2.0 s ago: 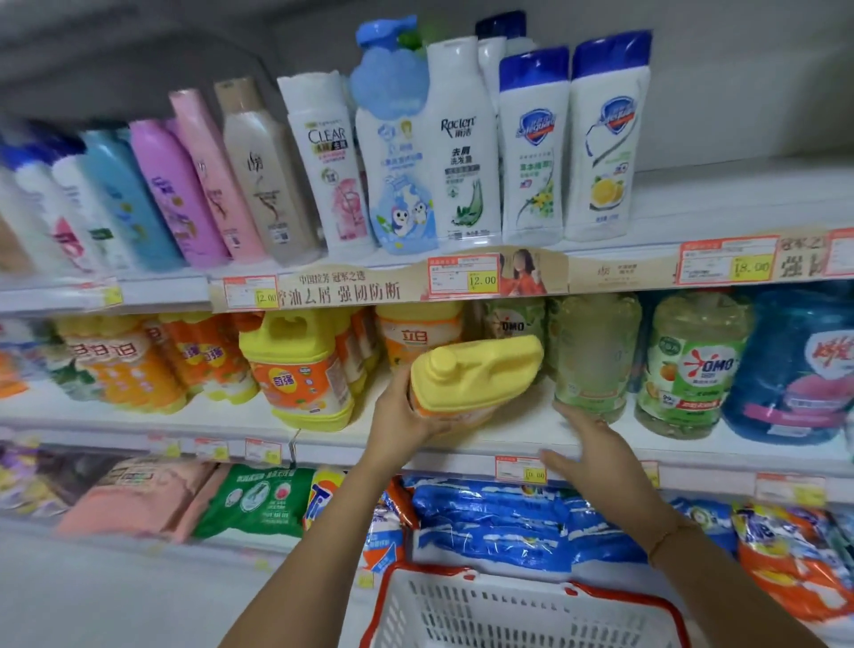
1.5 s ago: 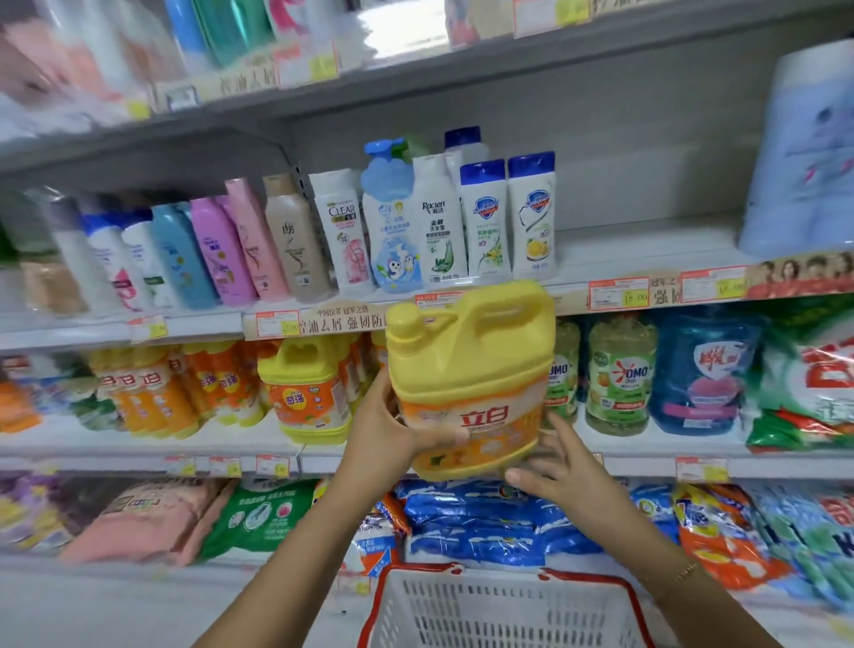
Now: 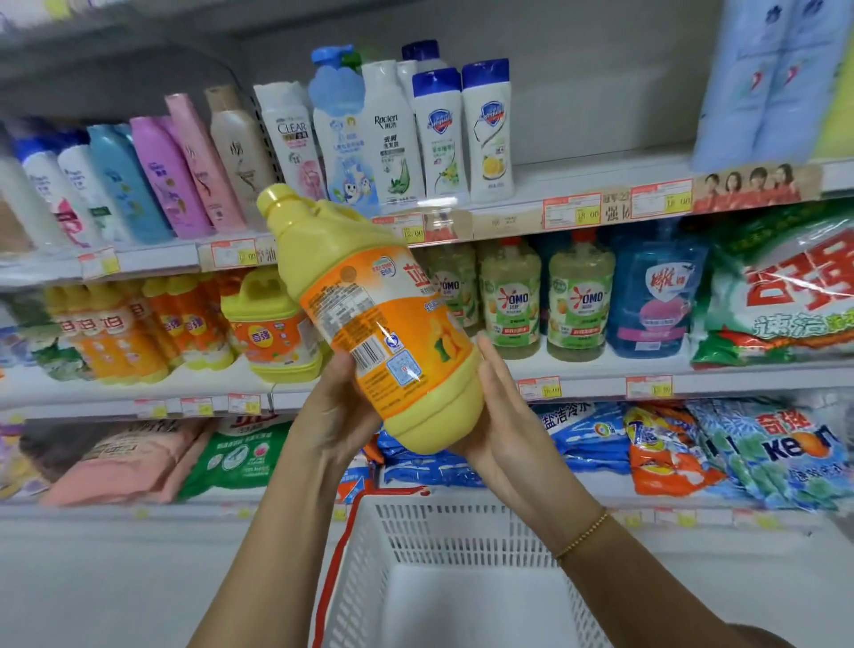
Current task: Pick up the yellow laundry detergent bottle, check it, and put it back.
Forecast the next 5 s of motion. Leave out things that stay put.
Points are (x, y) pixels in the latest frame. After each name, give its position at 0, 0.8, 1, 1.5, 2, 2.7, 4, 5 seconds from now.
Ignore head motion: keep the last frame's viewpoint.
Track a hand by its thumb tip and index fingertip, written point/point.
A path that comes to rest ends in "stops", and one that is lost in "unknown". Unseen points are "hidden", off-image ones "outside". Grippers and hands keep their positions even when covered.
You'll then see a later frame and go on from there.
yellow Liby detergent jug: (378, 325) (429, 290) (454, 273) (385, 322) (397, 301) (399, 324) (638, 456) (691, 606)
left hand: (357, 360)/(411, 313) (388, 332)/(401, 304) (403, 342)/(409, 304) (391, 368)/(374, 318) (306, 321)/(390, 283) (355, 332)/(375, 320) (615, 509)/(576, 422) (536, 416)/(541, 391)
right hand: (481, 361)/(472, 327) (435, 406)/(499, 313) (500, 378)/(524, 303) (437, 400)/(480, 300) (451, 385)/(488, 308) (452, 390)/(440, 351) (679, 417)/(694, 405) (696, 610)/(707, 614)

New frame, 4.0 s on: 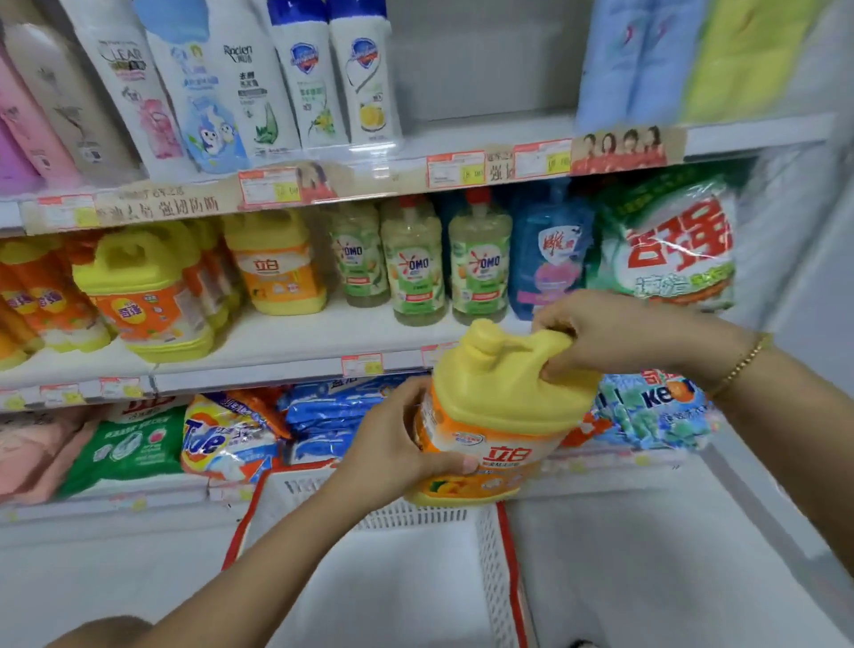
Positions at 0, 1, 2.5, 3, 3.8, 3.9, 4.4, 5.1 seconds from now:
yellow Liby detergent jug: (500, 417) (578, 561) hidden hidden hidden hidden hidden (500, 503)
yellow Liby detergent jug: (276, 261) (276, 261) (288, 274) (299, 292) (234, 258) (234, 261) (225, 307) (181, 289)
left hand: (476, 470)/(451, 387) (439, 382)/(444, 357) (288, 293)/(269, 272) (284, 329)/(255, 289) (161, 320)/(192, 262) (145, 328)/(191, 267) (176, 329)/(162, 279) (30, 287)/(142, 246)
right hand: (536, 377)/(549, 365) (580, 544)/(589, 547) (355, 330)/(370, 341) (328, 333)/(350, 326) (279, 333)/(335, 255) (275, 333)/(336, 255) (257, 369)/(319, 274) (227, 380)/(253, 272)

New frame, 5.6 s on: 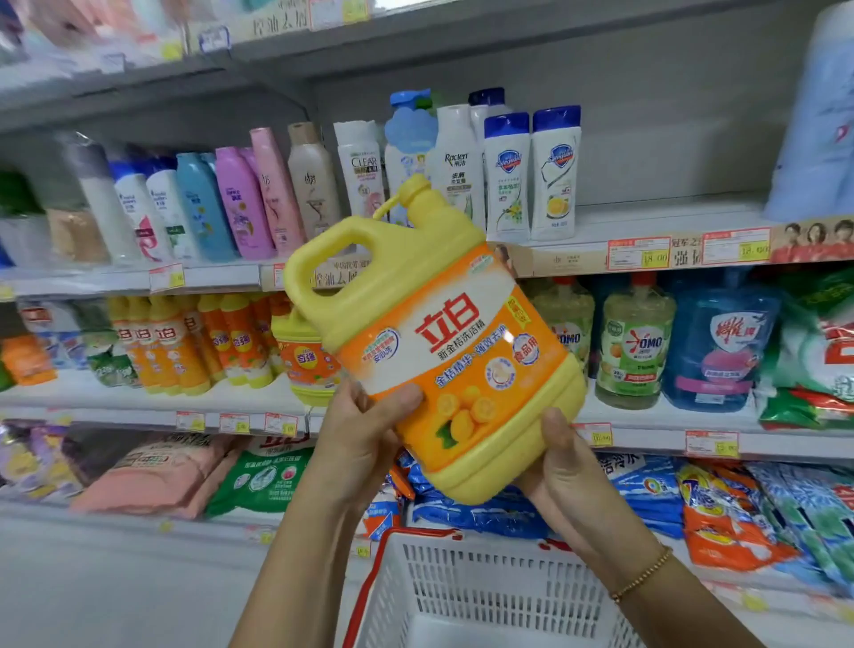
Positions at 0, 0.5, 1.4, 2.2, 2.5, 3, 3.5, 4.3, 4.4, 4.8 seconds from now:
yellow Liby detergent jug: (443, 341) (426, 342) (409, 384) (430, 403) (476, 403) (462, 358) (427, 356) (409, 343) (406, 341) (399, 329)
left hand: (427, 399)/(415, 340) (418, 369)/(401, 326) (384, 393)/(399, 389) (443, 462)/(414, 395) (467, 443)/(448, 354) (443, 372)/(443, 321) (427, 358)/(412, 341) (454, 363)/(383, 349) (451, 363)/(383, 348) (462, 372)/(441, 368)
right hand: (547, 423)/(499, 363) (475, 425)/(496, 348) (498, 423)/(460, 414) (494, 452)/(484, 425) (491, 466)/(499, 430) (476, 373)/(488, 361) (464, 360)/(477, 332) (504, 388)/(504, 384) (504, 387)/(504, 384) (510, 394)/(508, 395)

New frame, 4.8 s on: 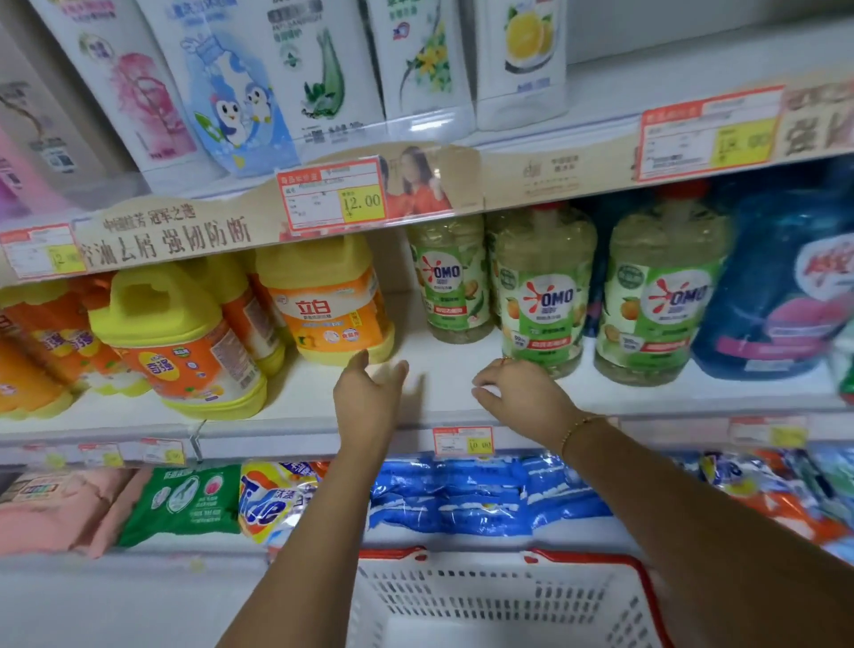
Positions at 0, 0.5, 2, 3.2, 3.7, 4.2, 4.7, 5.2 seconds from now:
yellow Liby detergent jug: outside outside (370, 362) (317, 335) (341, 327) stops
yellow Keon jug with orange pump: (180, 345) (180, 345) (180, 345) (180, 345) (180, 345) (180, 357) (164, 387) (60, 574)
left hand: (401, 360)/(373, 353) outside (442, 429)/(312, 342) (350, 364)/(243, 331) (216, 369)/(169, 344) (152, 386)/(130, 334) (141, 438)/(77, 376) outside
right hand: (475, 382)/(474, 379) outside (363, 339)/(377, 318) (362, 279)/(360, 249) (355, 400)/(387, 369) (341, 453)/(378, 384) (339, 453)/(380, 387) (220, 643)/(274, 546)

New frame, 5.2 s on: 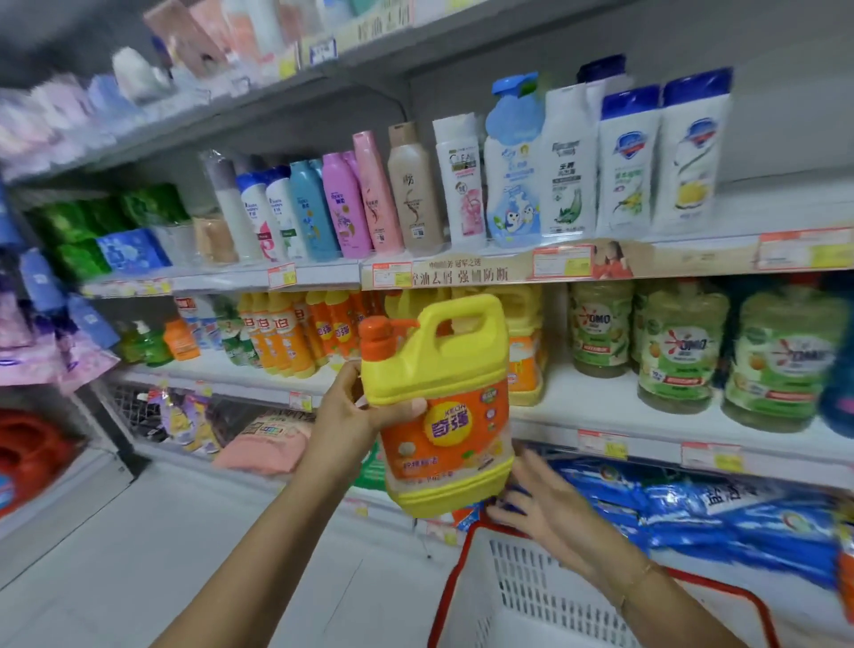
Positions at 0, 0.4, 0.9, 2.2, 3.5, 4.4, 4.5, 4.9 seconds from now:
yellow Keon jug with orange pump: (440, 408) (505, 428) (422, 376) (370, 368) (369, 457) (364, 507) (353, 511) (379, 541)
left hand: (425, 412)/(396, 359) (464, 446)/(448, 384) (427, 453)/(413, 374) (361, 425)/(362, 362) (329, 440)/(356, 434) (329, 563)/(324, 473) (316, 561)/(313, 473) (335, 528)/(331, 505)
right hand: (501, 458)/(496, 448) (584, 563)/(554, 464) (461, 550)/(513, 378) (419, 490)/(443, 365) (410, 493)/(401, 488) (376, 508)/(388, 458) (355, 515)/(379, 470) (368, 526)/(391, 504)

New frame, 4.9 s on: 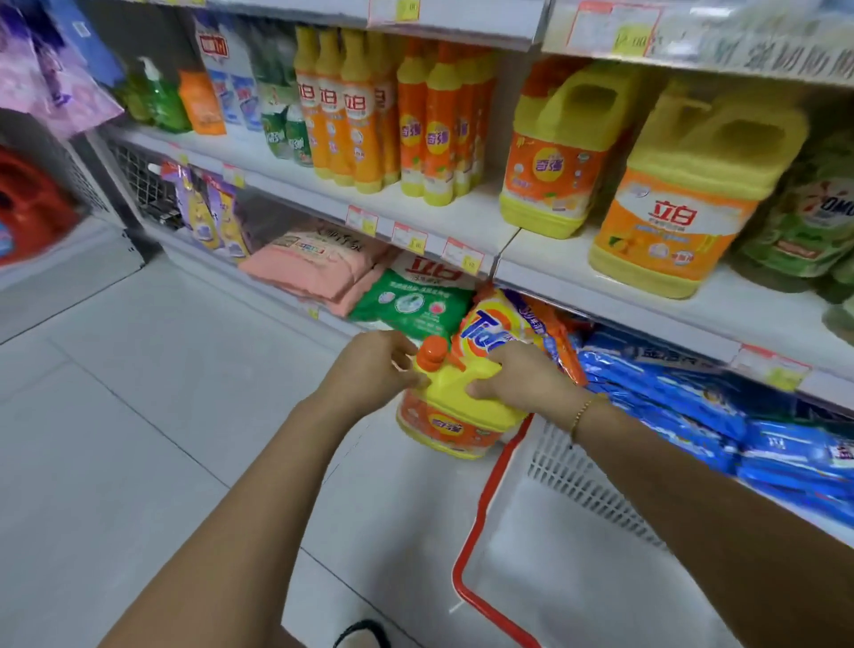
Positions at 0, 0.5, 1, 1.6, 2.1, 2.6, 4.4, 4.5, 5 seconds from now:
yellow Keon jug with orange pump: (458, 404) (449, 466) stops
yellow Keon jug with orange pump: (560, 150) (560, 150) (560, 150) (542, 155) (546, 187) (706, 326) (490, 285) (492, 266) (502, 260)
left hand: (425, 381)/(419, 354) (413, 392)/(402, 395) (484, 252)/(479, 226) (524, 256)/(500, 217) (544, 238)/(554, 229) (618, 463)/(581, 348) (442, 310)/(470, 255) (455, 293)/(467, 242) (438, 291)/(469, 242)
right hand: (463, 388)/(484, 369) (448, 451)/(453, 446) (525, 189)/(536, 150) (535, 133)/(561, 107) (547, 206)/(570, 179) outside (636, 335)/(533, 326) (632, 392)/(559, 313) (620, 330)/(571, 295)

